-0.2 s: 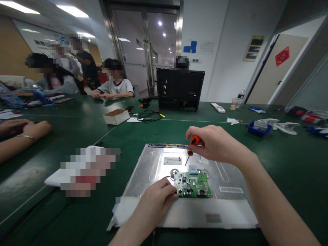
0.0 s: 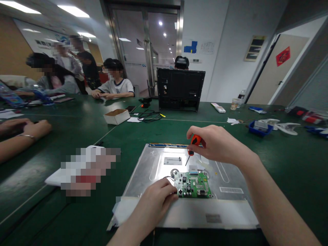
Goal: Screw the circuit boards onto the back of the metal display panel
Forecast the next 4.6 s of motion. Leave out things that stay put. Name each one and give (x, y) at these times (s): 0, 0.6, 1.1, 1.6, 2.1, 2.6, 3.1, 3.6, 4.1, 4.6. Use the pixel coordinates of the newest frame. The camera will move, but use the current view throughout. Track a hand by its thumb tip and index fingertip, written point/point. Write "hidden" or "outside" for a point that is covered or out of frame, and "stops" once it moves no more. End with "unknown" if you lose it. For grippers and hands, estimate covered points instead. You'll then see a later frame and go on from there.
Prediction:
orange and black screwdriver: (192, 148) (189, 158) (182, 169) (179, 172) (178, 173) stops
right hand: (189, 148)/(189, 141) (185, 159)/(182, 150) (177, 173)/(173, 165) (176, 176)/(171, 168) (176, 177)/(171, 171) (178, 181)/(174, 176) (175, 178)/(180, 178) (178, 178)/(177, 176) stops

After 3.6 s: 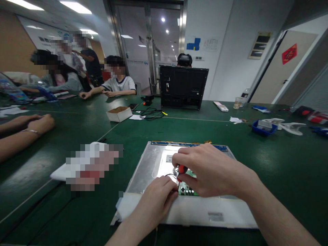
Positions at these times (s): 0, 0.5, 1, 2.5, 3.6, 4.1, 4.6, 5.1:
right hand: (181, 176)/(180, 173) (181, 176)/(181, 173) (180, 176)/(180, 172) (180, 175)/(178, 171) (180, 172)/(179, 167) (180, 175)/(178, 167) (180, 176)/(175, 166) (179, 174)/(174, 166)

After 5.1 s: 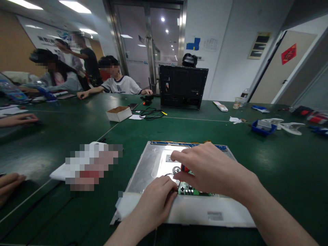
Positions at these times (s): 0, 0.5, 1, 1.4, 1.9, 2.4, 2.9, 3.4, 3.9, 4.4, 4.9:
right hand: (179, 174)/(173, 166) (178, 171)/(173, 163) (180, 171)/(175, 167) (184, 174)/(176, 167) (185, 172)/(182, 168) (183, 173)/(180, 168) (179, 175)/(177, 168) (178, 175)/(174, 167) (177, 173)/(172, 163) (177, 172)/(173, 165) (178, 174)/(174, 168)

